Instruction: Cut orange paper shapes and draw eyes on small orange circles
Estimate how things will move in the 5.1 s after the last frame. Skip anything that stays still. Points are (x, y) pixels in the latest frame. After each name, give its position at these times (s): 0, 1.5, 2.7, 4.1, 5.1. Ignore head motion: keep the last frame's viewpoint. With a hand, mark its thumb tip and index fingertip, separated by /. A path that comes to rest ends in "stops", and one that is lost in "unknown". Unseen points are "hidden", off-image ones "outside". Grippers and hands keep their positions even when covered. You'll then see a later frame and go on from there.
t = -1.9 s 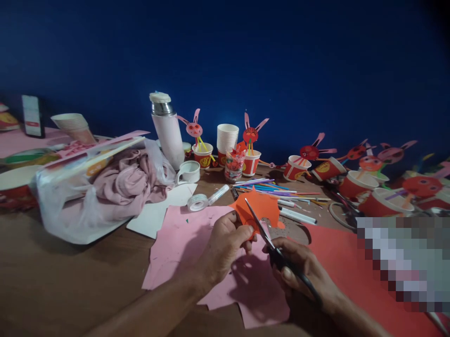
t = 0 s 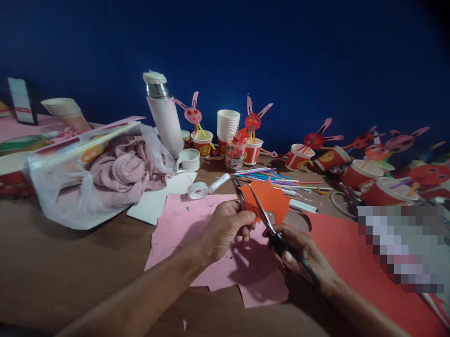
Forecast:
left hand: (256, 217)/(255, 216) (257, 219)/(254, 219) (258, 215)/(254, 220) (257, 213)/(255, 220) (249, 210)/(248, 217)
right hand: (281, 254)/(264, 238) (277, 253)/(274, 248) (278, 252)/(267, 245) (275, 249)/(271, 239) (273, 247)/(265, 238)

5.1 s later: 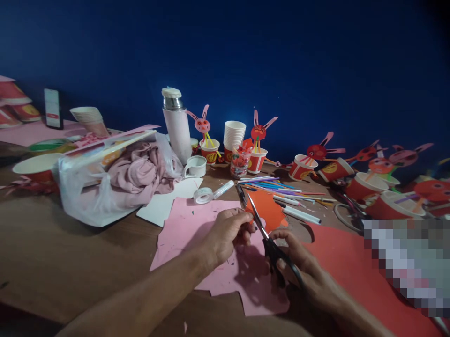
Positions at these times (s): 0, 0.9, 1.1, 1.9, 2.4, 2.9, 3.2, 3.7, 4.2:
left hand: (252, 217)/(251, 223) (260, 225)/(257, 230) (258, 224)/(257, 229) (257, 226)/(255, 229) (257, 227)/(255, 230) (257, 227)/(253, 230) (256, 227)/(254, 230) (257, 226)/(254, 230) (259, 224)/(255, 228)
right hand: (275, 253)/(267, 245) (295, 263)/(263, 236) (296, 265)/(264, 240) (294, 270)/(265, 242) (292, 269)/(265, 244) (292, 268)/(263, 244) (291, 267)/(265, 244) (290, 264)/(265, 243) (291, 262)/(264, 239)

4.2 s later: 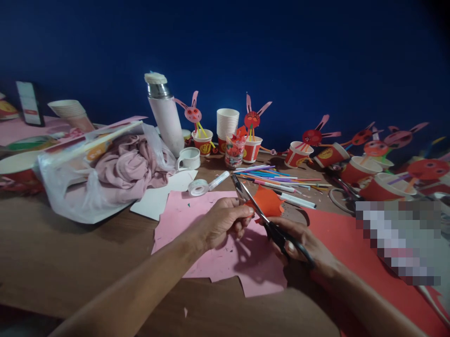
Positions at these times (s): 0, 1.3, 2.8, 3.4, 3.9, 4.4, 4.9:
orange paper sheet: (268, 201) (267, 206) (266, 208) (266, 211) stops

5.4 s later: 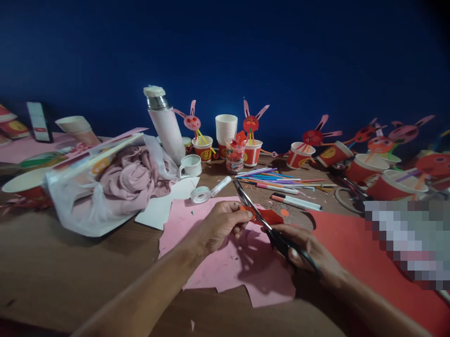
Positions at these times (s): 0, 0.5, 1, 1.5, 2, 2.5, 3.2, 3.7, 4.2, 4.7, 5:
black-handled scissors: (273, 233) (273, 234) (274, 234) (281, 233) (292, 214) (292, 216) (286, 218) (273, 234) stops
orange paper sheet: (269, 218) (270, 218) (270, 217) (262, 237) stops
small orange paper circle: hidden hidden (247, 212) (250, 213) (267, 248) (279, 244) (256, 211) (251, 207) (255, 212) stops
left hand: (254, 214)/(249, 221) (254, 214)/(247, 222) (255, 215)/(248, 221) (259, 217)/(253, 223) (271, 259)/(268, 259) (282, 246)/(274, 250) (264, 216)/(256, 217) (256, 213)/(251, 210) (260, 217)/(255, 214) stops
right hand: (286, 253)/(260, 238) (284, 251)/(262, 236) (284, 249)/(266, 236) (292, 248)/(268, 229) (286, 246)/(282, 221) (285, 243)/(284, 217) (285, 240)/(277, 228) (282, 254)/(269, 246) (279, 254)/(262, 241) stops

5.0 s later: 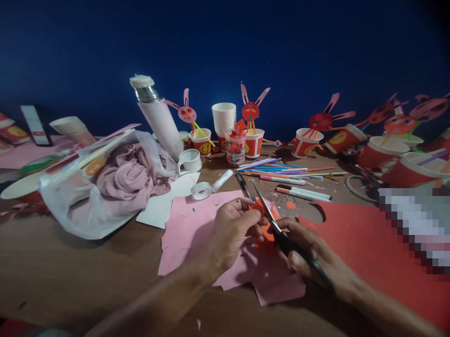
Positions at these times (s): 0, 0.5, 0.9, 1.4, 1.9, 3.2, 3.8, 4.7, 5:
left hand: (262, 214)/(259, 211) (261, 215)/(260, 214) (261, 214)/(260, 214) (261, 215)/(260, 214) (262, 213)/(262, 213) (259, 217)/(257, 222) stops
right hand: (286, 255)/(268, 236) (286, 254)/(271, 239) (284, 255)/(271, 239) (287, 256)/(272, 242) (282, 259)/(275, 239) (288, 258)/(274, 241) (281, 260)/(274, 239) (287, 257)/(272, 242) (284, 265)/(273, 243)

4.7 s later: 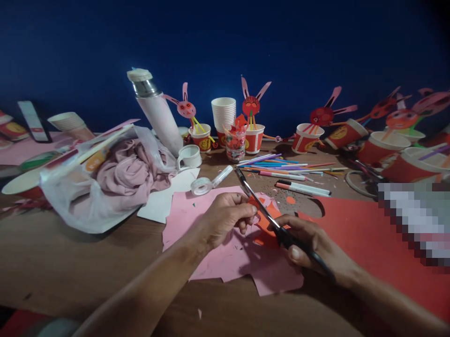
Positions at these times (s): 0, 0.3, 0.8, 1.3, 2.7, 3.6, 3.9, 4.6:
right hand: (285, 249)/(271, 236) (282, 256)/(272, 236) (280, 259)/(270, 236) (287, 245)/(272, 233) (287, 249)/(270, 236) (285, 251)/(269, 236) stops

